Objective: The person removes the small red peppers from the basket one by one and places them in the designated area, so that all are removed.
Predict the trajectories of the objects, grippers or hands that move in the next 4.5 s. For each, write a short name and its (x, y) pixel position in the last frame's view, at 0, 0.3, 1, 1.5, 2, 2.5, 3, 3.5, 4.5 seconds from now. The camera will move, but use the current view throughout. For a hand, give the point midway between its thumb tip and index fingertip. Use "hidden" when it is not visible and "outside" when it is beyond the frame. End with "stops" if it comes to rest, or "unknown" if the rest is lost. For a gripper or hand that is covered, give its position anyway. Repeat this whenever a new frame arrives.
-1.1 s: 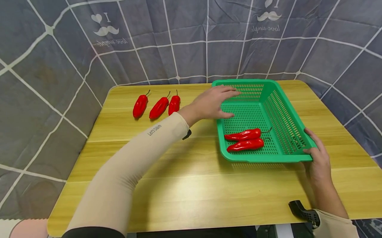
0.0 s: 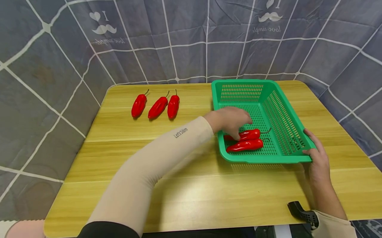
red pepper: (245, 136) (245, 136) (246, 135) (248, 130) (255, 116) (248, 93) (222, 82) (197, 90) (190, 106)
left hand: (244, 132) (238, 137) (237, 139) (239, 133) (245, 123) (243, 100) (219, 91) (197, 96) (187, 112)

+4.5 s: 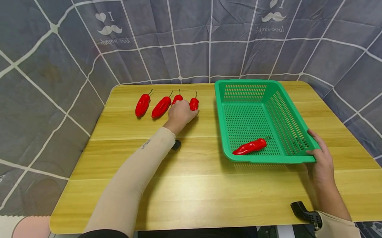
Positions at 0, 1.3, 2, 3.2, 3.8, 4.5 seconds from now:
left hand: (191, 112) (192, 105) (213, 90) (254, 133) (242, 149) (241, 151)

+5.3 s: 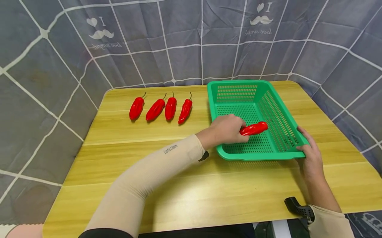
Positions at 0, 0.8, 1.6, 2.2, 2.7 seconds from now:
red pepper: (252, 130) (221, 96) (144, 98) (121, 109) (122, 113)
left hand: (241, 137) (215, 103) (142, 102) (120, 115) (120, 119)

